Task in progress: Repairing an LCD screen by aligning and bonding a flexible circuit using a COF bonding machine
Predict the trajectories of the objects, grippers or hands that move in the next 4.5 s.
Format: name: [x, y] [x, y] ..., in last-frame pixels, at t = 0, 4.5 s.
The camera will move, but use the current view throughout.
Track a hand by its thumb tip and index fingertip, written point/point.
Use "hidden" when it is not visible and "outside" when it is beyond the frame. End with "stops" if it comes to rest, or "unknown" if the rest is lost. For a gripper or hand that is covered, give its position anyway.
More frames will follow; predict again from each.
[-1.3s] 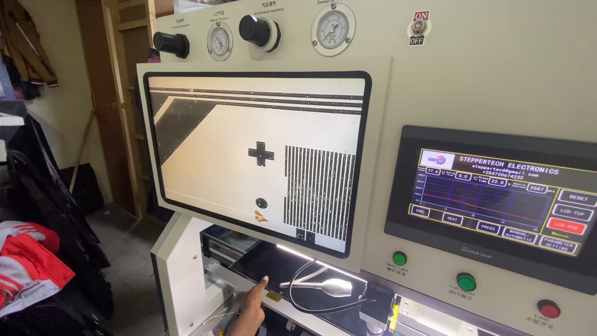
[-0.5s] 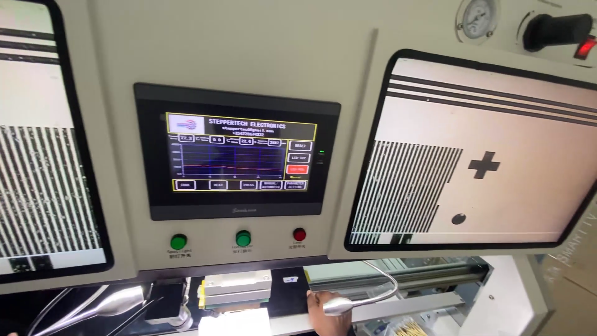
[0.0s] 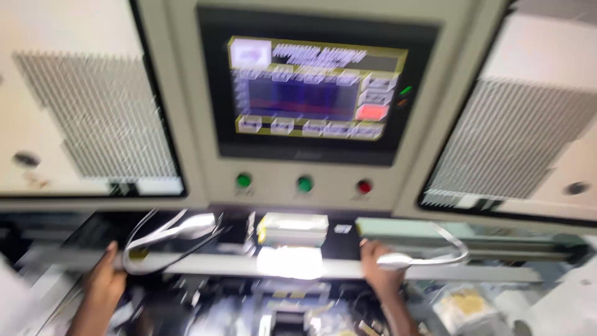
left hand: [121, 251]/[115, 242] outside
right hand: [366, 239]/[374, 246] outside

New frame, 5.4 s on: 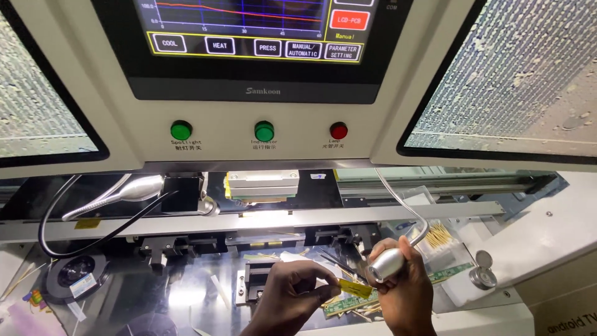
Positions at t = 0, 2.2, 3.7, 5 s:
yellow COF flexible circuit: [354, 288] [280, 312] [331, 300] [310, 316]
silver gooseneck lamp: [386, 265] [362, 263] stops
left hand: [341, 290]/[336, 287] [197, 318]/[257, 315] [318, 301]/[312, 303] [303, 313]/[298, 315]
right hand: [402, 239]/[377, 258] [321, 291]/[306, 287] [380, 292]/[344, 292] [319, 314]/[321, 318]

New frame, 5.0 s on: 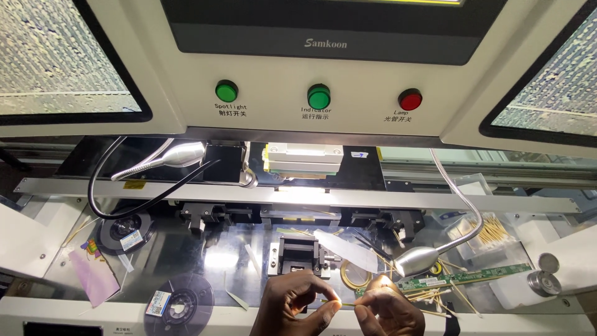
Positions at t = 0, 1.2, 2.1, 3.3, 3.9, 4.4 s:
yellow COF flexible circuit: [347, 304] [361, 287] [385, 296] [394, 306] [407, 311] [394, 299]
silver gooseneck lamp: [416, 261] [417, 259] [433, 275] [446, 281] [430, 270] [437, 273]
left hand: [341, 301]/[336, 302] [354, 292]/[350, 289] [380, 299]/[375, 296] [387, 308]/[383, 304] [398, 315]/[392, 309] [385, 302]/[379, 298]
right hand: [356, 303]/[357, 307] [452, 261]/[410, 239] [454, 251]/[425, 262] [461, 255]/[435, 272] [451, 250]/[421, 260] [457, 252]/[428, 265]

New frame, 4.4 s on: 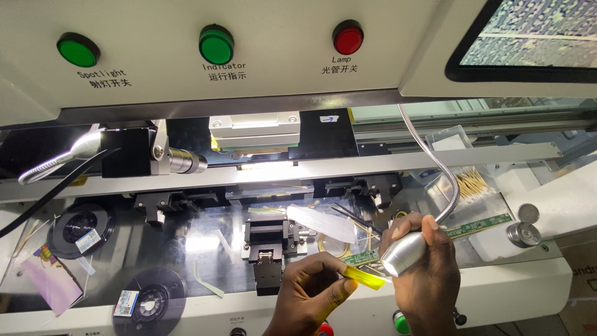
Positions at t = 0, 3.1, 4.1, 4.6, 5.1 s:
yellow COF flexible circuit: [365, 277] [345, 330] [338, 331] [327, 325] [317, 319]
left hand: [355, 282]/[350, 278] [317, 322]/outside [307, 316]/[324, 335] [307, 322]/[325, 332] [290, 324]/[300, 309]

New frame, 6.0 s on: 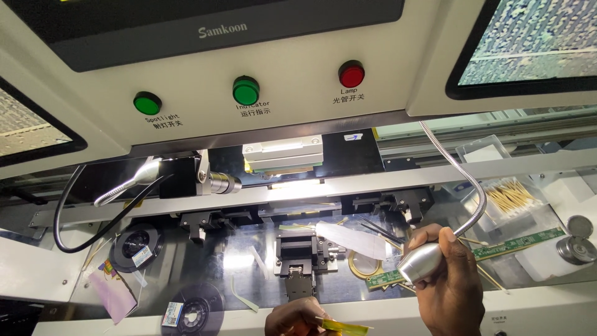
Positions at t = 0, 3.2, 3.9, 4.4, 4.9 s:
yellow COF flexible circuit: [345, 328] hidden [305, 268] [298, 269] [277, 271]
silver gooseneck lamp: [421, 264] [407, 205] stops
black metal clamp fixture: [297, 257] [275, 262] stops
left hand: [328, 329]/[325, 319] [266, 280]/[283, 277] [288, 293]/[288, 276] [291, 289]/[288, 273] [294, 287]/[286, 272]
right hand: [448, 232]/[420, 245] [374, 286]/[374, 284] [308, 269]/[312, 269] [303, 270]/[304, 268] [281, 272]/[286, 275]

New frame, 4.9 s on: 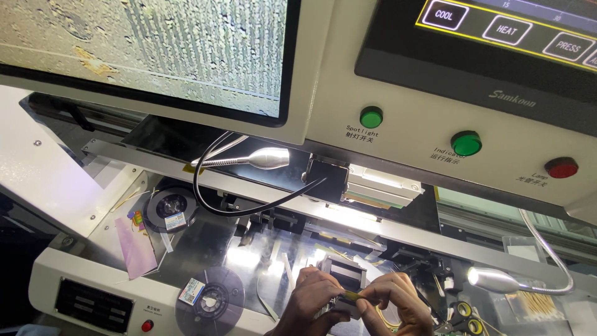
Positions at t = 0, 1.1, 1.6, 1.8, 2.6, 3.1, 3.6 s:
yellow COF flexible circuit: [353, 296] [348, 290] [348, 289] [348, 289] [358, 273] [358, 272] [351, 271]
left hand: [354, 315]/[346, 297] [353, 312]/[339, 302] [352, 312]/[340, 301] [353, 313]/[339, 301] [357, 300]/[345, 292] stops
right hand: [358, 298]/[360, 303] [357, 292]/[356, 297] [358, 292]/[358, 298] [359, 292]/[358, 299] [386, 280]/[374, 276] [371, 280]/[366, 279] [363, 275]/[361, 278]

